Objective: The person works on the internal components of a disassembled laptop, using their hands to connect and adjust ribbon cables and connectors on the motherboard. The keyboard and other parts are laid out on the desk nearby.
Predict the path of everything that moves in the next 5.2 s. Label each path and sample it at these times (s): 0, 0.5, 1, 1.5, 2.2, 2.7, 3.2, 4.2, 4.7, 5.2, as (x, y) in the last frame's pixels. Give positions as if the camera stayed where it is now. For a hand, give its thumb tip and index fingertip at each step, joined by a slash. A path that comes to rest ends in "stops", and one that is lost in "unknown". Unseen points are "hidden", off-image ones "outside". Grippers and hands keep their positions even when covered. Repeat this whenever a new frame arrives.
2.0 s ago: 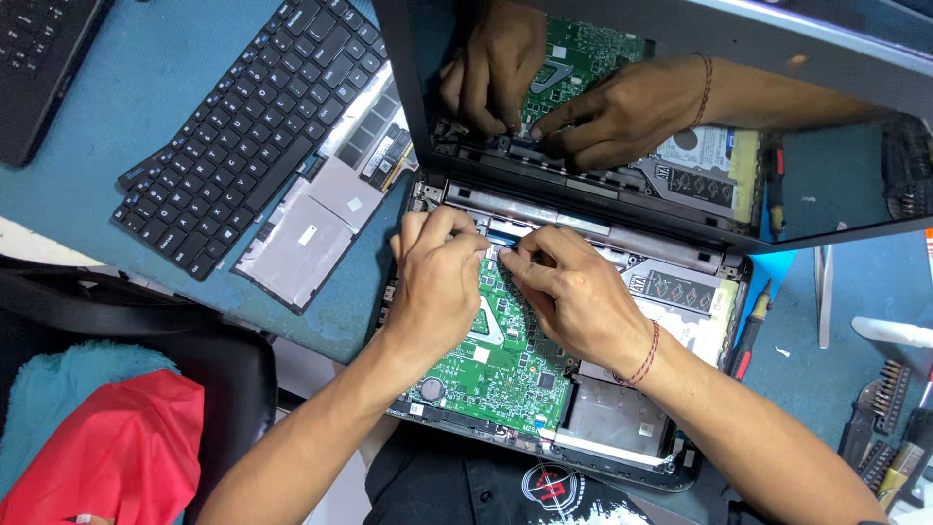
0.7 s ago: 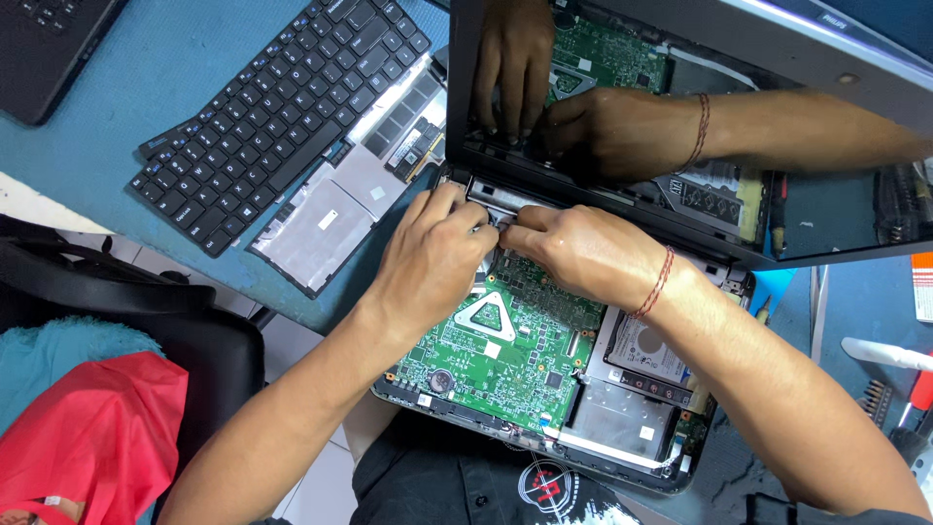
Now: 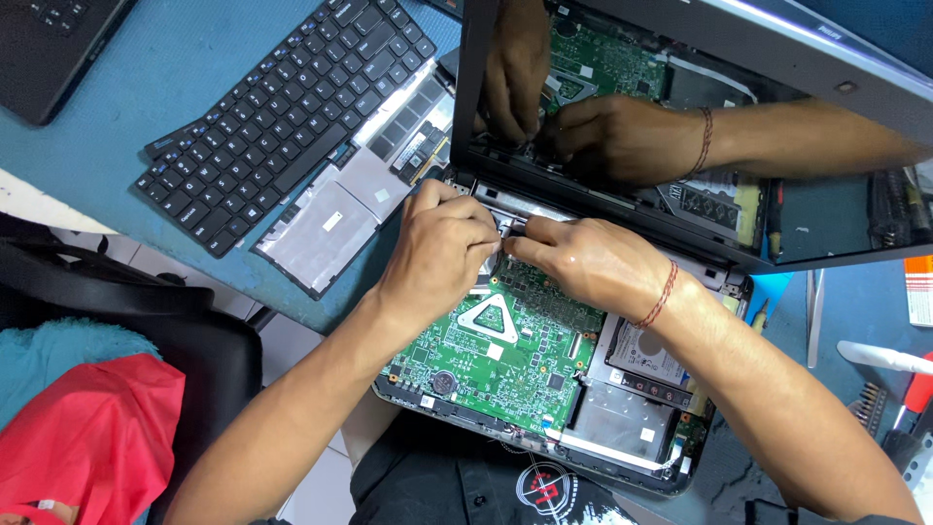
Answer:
left hand: (494, 241)/(495, 248) (491, 241)/(494, 244) (486, 240)/(492, 243) (482, 240)/(492, 243) (418, 284)/(427, 263) (422, 236)/(447, 213) (429, 206)/(448, 187) (413, 217)/(451, 206) (435, 297)/(434, 282) (425, 291)/(423, 289)
right hand: (528, 255)/(519, 254) (525, 248)/(511, 249) (523, 248)/(512, 253) (531, 249)/(509, 254) (483, 302)/(473, 273) (473, 293)/(467, 291) (479, 281)/(474, 281) (460, 290)/(454, 287) (457, 300)/(455, 296) (457, 275)/(446, 273)

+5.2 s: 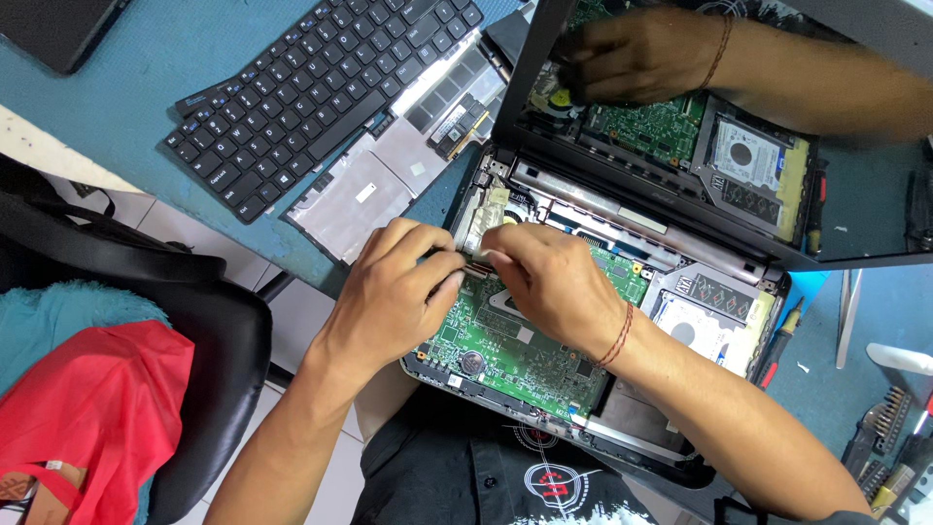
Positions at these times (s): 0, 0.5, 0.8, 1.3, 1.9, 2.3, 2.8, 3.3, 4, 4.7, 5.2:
right hand: (495, 255)/(483, 252) (486, 268)/(483, 259) (482, 272)/(480, 252) (483, 273)/(483, 255) (481, 271)/(471, 250) (484, 274)/(478, 241) (502, 257)/(498, 267) (496, 255)/(495, 254) stops

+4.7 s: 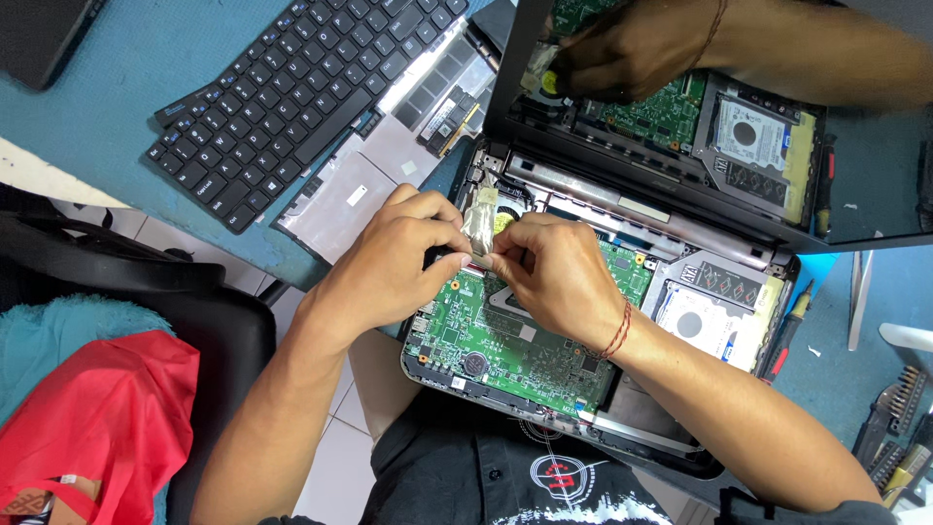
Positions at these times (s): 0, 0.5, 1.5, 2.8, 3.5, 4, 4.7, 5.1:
left hand: (461, 259)/(462, 261) (459, 257)/(462, 258) (459, 261)/(462, 262) (466, 264)/(476, 252) (460, 263)/(475, 254) (472, 283)/(464, 277) (476, 269)/(470, 269) (482, 266)/(479, 267)

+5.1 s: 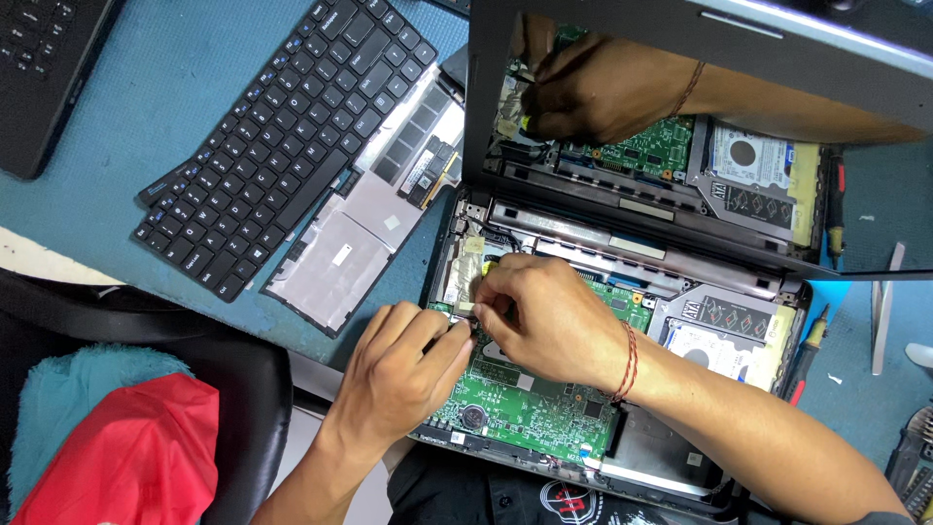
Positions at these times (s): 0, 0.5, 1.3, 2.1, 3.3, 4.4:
left hand: (466, 329)/(464, 329) (466, 329)/(461, 324) (443, 330)/(455, 325) (461, 377)/(459, 346) (475, 381)/(452, 352) (488, 381)/(461, 360)
right hand: (485, 311)/(481, 315) (483, 314)/(483, 318) (481, 337)/(478, 334) (493, 379)/(479, 354) (484, 324)/(463, 280) (478, 332)/(474, 294)

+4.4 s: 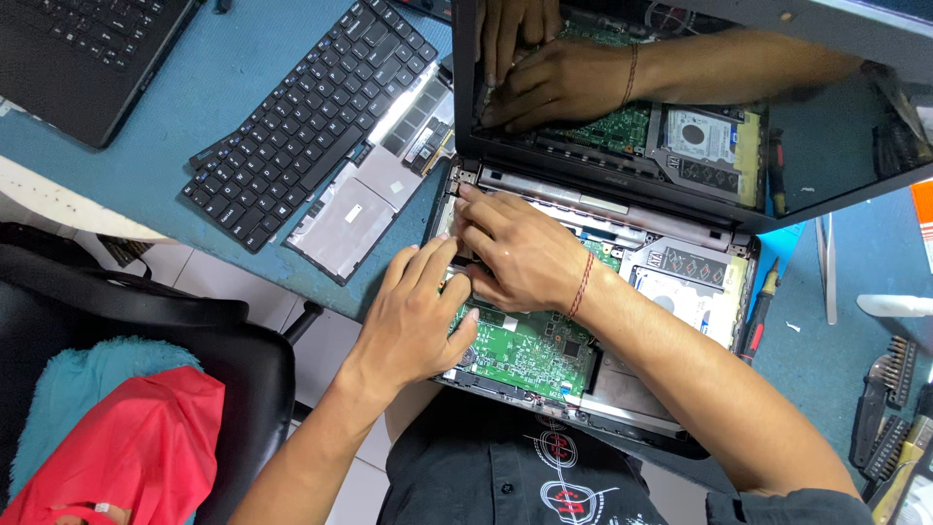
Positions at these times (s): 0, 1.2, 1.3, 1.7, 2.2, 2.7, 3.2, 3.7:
left hand: (477, 311)/(453, 292) (458, 190)/(443, 180) (455, 190)/(442, 185) (453, 189)/(447, 189) (456, 188)/(446, 187) (441, 185)/(445, 187) (463, 185)/(446, 187) (455, 195)/(444, 189)
right hand: (468, 269)/(464, 236) (469, 292)/(467, 261) (475, 278)/(466, 248) (509, 235)/(497, 204) (494, 239)/(472, 196) (494, 241)/(473, 197) (494, 251)/(479, 206) (487, 287)/(466, 248)

